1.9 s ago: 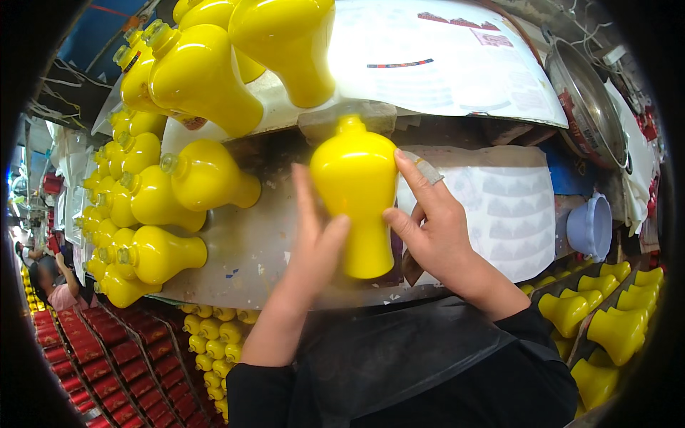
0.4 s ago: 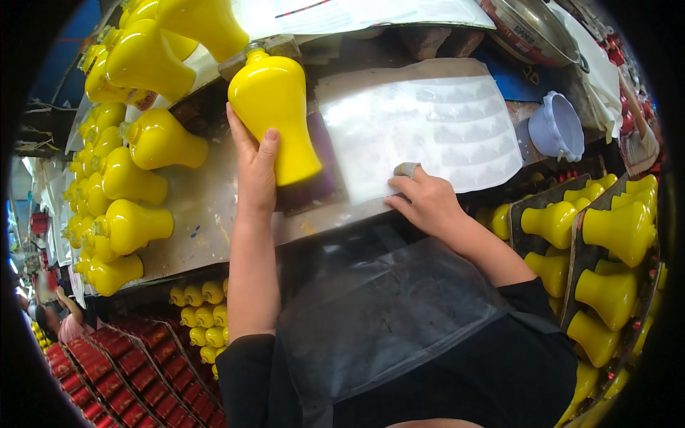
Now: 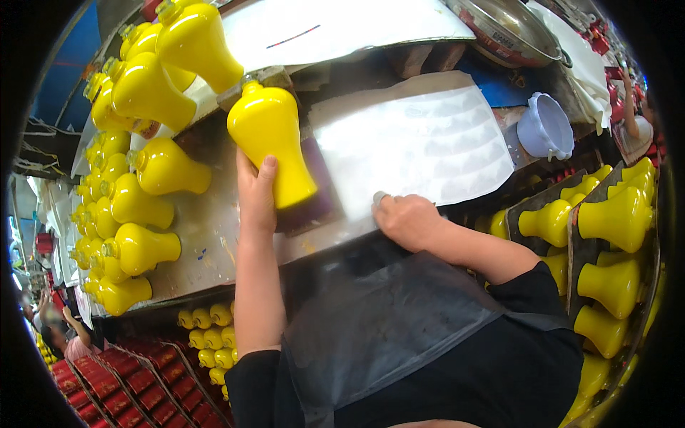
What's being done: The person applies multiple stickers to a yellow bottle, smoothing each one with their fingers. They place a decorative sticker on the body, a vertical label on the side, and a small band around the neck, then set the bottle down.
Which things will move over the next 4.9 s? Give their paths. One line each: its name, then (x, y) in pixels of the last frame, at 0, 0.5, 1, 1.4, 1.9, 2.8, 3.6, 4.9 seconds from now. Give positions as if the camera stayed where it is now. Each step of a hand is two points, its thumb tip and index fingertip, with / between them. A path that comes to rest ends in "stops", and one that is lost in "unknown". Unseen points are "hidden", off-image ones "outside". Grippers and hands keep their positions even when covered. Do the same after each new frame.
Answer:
yellow vase-shaped bottle: (271, 141) (272, 140) (273, 139) (273, 140) (272, 138) (270, 139) (268, 142) (279, 160)
white cover sheet: (412, 150) (414, 150) (415, 153) (416, 148) (422, 145) (460, 126) (500, 99) hidden
brown flat scraper: hidden hidden hidden hidden (419, 205) (454, 197) (554, 153) (394, 22)
left hand: (271, 154)/(257, 134) (271, 154)/(255, 133) (272, 154)/(255, 130) (274, 157)/(254, 131) (274, 153)/(256, 129) (268, 153)/(247, 132) (264, 156)/(243, 135) (281, 179)/(241, 154)
right hand: (386, 220)/(386, 214) (377, 215)/(381, 211) (383, 220)/(386, 218) (383, 218)/(385, 216) (401, 166)/(401, 162) (439, 146)/(455, 132) (557, 89)/(551, 87) outside

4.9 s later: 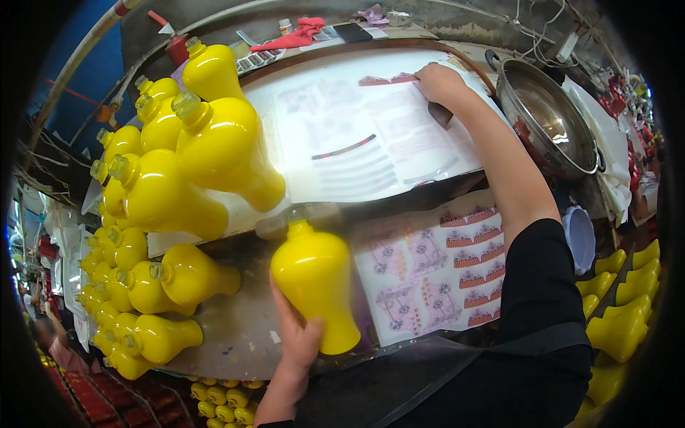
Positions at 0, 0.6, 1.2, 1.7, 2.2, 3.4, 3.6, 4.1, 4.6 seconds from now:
red patterned decal strip: (392, 79) (389, 83) (380, 85) (387, 85) (380, 82) (331, 368) (337, 371) (328, 331) (337, 340)
brown flat scraper: (440, 113) (435, 117) (420, 107) (421, 99) (423, 100) (441, 355) (445, 359) (431, 344) hidden
left hand: (321, 313)/(275, 269) (323, 312)/(302, 272) (321, 312)/(300, 271) (317, 310)/(274, 272) (324, 299)/(306, 264) (275, 364)/(278, 352) (273, 356)/(278, 347) (287, 319)/(290, 313) (297, 336)/(288, 322)
right hand: (423, 83)/(421, 84) (412, 86)/(402, 84) (392, 89)/(392, 85) (386, 79)/(385, 78) (386, 79)/(384, 78) (367, 369)/(356, 343) (377, 360)/(368, 344) (381, 319)/(383, 311) (406, 315)/(391, 315)

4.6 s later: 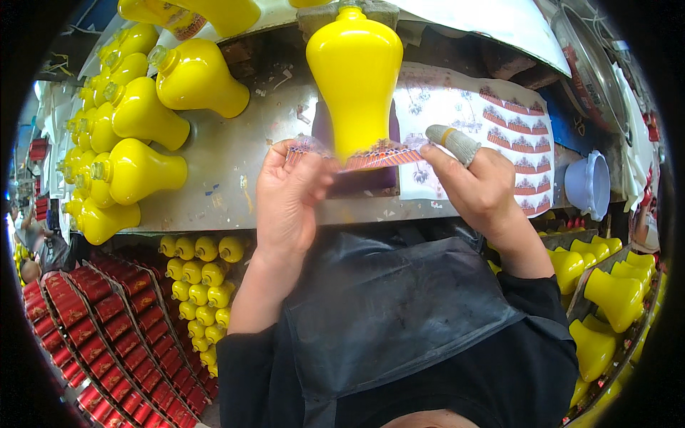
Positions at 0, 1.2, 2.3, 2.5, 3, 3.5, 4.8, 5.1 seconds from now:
brown flat scraper: hidden (452, 204) (439, 207) (438, 179) (423, 85) (439, 201) (421, 207) (421, 206)
left hand: (311, 153)/(301, 139) (324, 150)/(300, 125) (322, 161)/(301, 130) (308, 158)/(292, 125) (365, 154)/(322, 108) (361, 148)/(325, 104) (350, 142)/(323, 99) (349, 141)/(324, 100)
right hand: (442, 160)/(430, 147) (418, 148)/(421, 100) (391, 153)/(397, 160) (420, 116)/(417, 106) (387, 26)/(355, 9) (387, 145)/(397, 102) (376, 146)/(387, 98) (377, 145)/(387, 97)

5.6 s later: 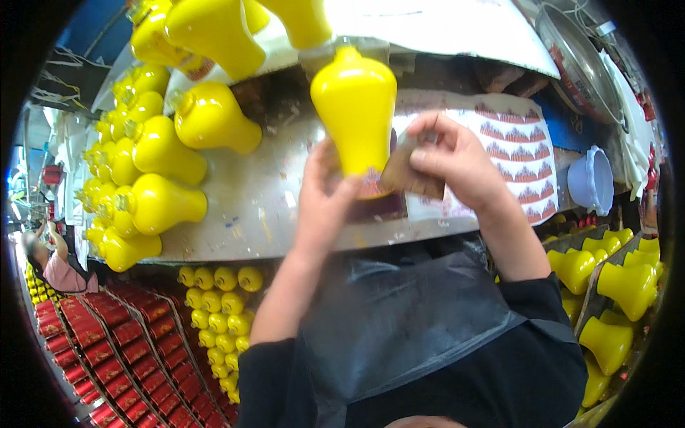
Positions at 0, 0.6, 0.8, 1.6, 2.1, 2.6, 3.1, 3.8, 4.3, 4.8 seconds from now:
brown flat scraper: (411, 173) (391, 167) (385, 155) (418, 165) (404, 213) (403, 212) (408, 213) (406, 218) (422, 188) (371, 177)
left hand: (357, 174)/(327, 136) (359, 175)/(331, 139) (358, 177)/(332, 140) (355, 181)/(336, 153) (364, 167)/(328, 136) (366, 169)/(331, 138) (347, 166)/(330, 135) (363, 174)/(334, 139) (353, 170)/(329, 135) (365, 194)/(333, 139)
right hand: (414, 155)/(408, 134) (407, 166)/(402, 150) (410, 160)/(403, 144) (425, 160)/(428, 141) (380, 168)/(383, 131) (378, 167)/(379, 130) (379, 170)/(382, 128) (378, 176)/(381, 129) (405, 143)/(391, 128) (396, 177)/(381, 152)

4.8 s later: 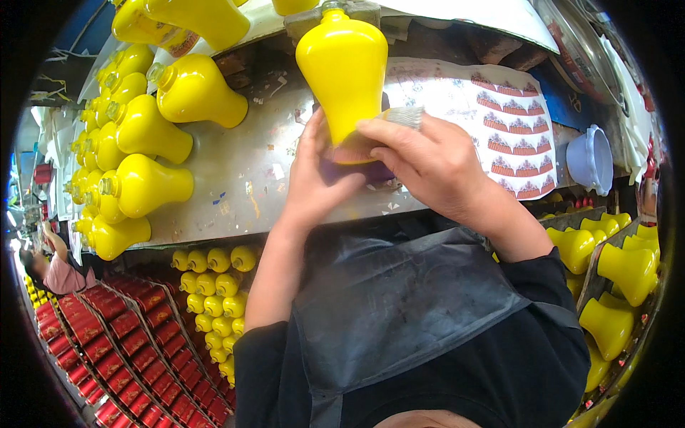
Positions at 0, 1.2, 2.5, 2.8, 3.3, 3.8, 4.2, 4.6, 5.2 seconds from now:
red patterned decal strip: (351, 153) (360, 151) (360, 149) (359, 149) (361, 143) (371, 145) (376, 141) (377, 141) (371, 148)
brown flat scraper: (362, 141) (414, 190) (413, 189) (395, 193) (392, 195) (402, 188) (406, 187) (411, 185) (416, 183)
left hand: (356, 162)/(321, 107) (330, 148)/(325, 149) (351, 177)/(331, 144) (357, 175)/(332, 139) (360, 165)/(341, 134) (338, 144)/(327, 121) (344, 146)/(327, 126) (344, 149)/(328, 125) (371, 155)/(350, 106)
right hand: (390, 143)/(372, 114) (379, 137)/(383, 108) (380, 135)/(384, 110) (365, 157)/(386, 87) (367, 148)/(387, 79) (380, 159)/(375, 110) (390, 163)/(369, 146) (392, 165)/(368, 149) (390, 139)/(391, 96)

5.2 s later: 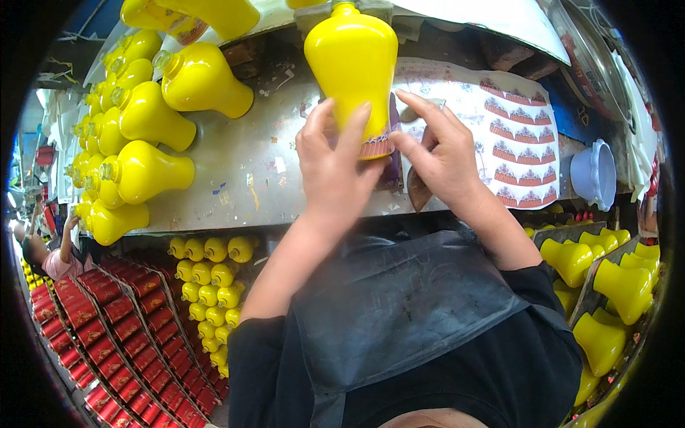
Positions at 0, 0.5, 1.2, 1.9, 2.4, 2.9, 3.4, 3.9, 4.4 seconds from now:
red patterned decal strip: (375, 147) (362, 153) (368, 148) (370, 143) (373, 144) (363, 148) (360, 146) stops
brown flat scraper: (418, 185) (442, 194) (434, 188) (427, 199) (422, 202) (420, 198) (418, 194) stops
left hand: (374, 154)/(357, 103) (369, 153)/(327, 92) (371, 151)/(323, 96) (363, 148)/(323, 95) (363, 144)/(324, 96) (372, 153)/(340, 98) (365, 148)/(328, 93) (348, 143)/(321, 98) (351, 142)/(321, 98)
right hand: (394, 139)/(399, 96) (392, 149)/(393, 145) (398, 138)/(399, 133) (392, 138)/(393, 148) (389, 142)/(393, 151) (399, 170)/(376, 138) (408, 162)/(379, 134) (374, 135)/(372, 112) (372, 141)/(372, 110)

